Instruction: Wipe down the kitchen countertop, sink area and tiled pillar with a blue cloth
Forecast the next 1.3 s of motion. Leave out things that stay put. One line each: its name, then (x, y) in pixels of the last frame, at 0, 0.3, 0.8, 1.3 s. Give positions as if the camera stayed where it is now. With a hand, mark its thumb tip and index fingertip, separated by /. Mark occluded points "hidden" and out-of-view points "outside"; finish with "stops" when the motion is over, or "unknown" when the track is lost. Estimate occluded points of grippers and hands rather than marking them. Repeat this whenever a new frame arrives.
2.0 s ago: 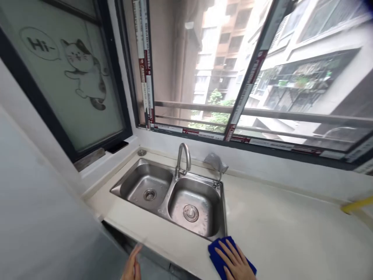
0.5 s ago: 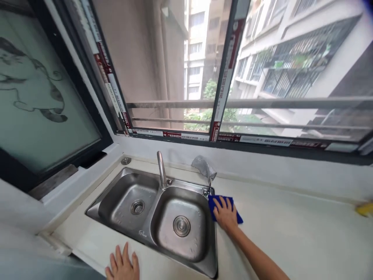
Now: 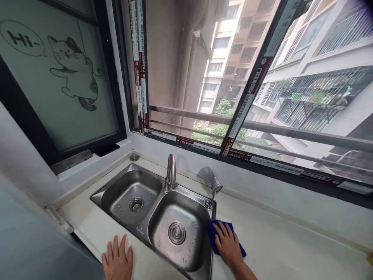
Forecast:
blue cloth: (225, 237) (231, 216) (229, 212) (224, 229)
right hand: (218, 238)/(214, 226) (225, 211)/(225, 204) (221, 210)/(218, 202) (212, 230)/(212, 222)

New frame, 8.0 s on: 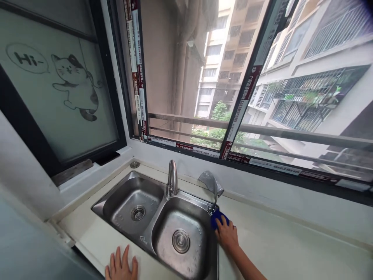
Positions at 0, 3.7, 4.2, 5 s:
blue cloth: (220, 222) (160, 204) (156, 226) outside
right hand: (219, 230)/(216, 220) (157, 205)/(159, 202) unknown

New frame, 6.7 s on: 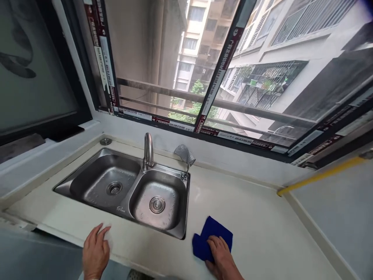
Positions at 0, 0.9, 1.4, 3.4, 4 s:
blue cloth: (212, 239) (218, 240) (215, 232) (226, 266) (191, 198)
left hand: (105, 239)/(110, 227) (113, 229)/(114, 221) (115, 225)/(110, 216) (119, 226)/(111, 216) (121, 225)/(113, 215)
right hand: (213, 260)/(206, 242) (224, 229)/(227, 218) (206, 231)/(207, 216) (221, 276)/(215, 257) (185, 200)/(183, 193)

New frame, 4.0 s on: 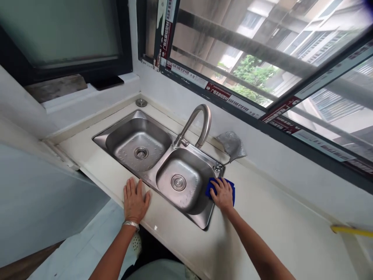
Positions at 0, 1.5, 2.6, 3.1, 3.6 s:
blue cloth: (220, 191) (230, 199) (235, 197) (231, 210) (228, 179)
left hand: (148, 192)/(141, 180) (148, 193)/(141, 180) (145, 193)/(139, 181) (135, 188)/(131, 177) (135, 187)/(131, 177)
right hand: (212, 189)/(211, 182) (224, 199)/(226, 186) (229, 195)/(231, 186) (223, 206)/(225, 195) (220, 176)/(223, 169)

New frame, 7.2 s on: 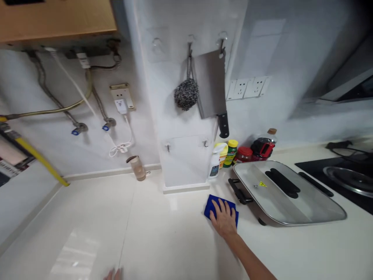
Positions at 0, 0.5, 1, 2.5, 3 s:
blue cloth: (221, 212) (207, 207) (188, 226) (200, 198) (221, 187)
right hand: (212, 212)/(213, 201) (199, 208)/(201, 197) (204, 246)/(202, 230) unknown

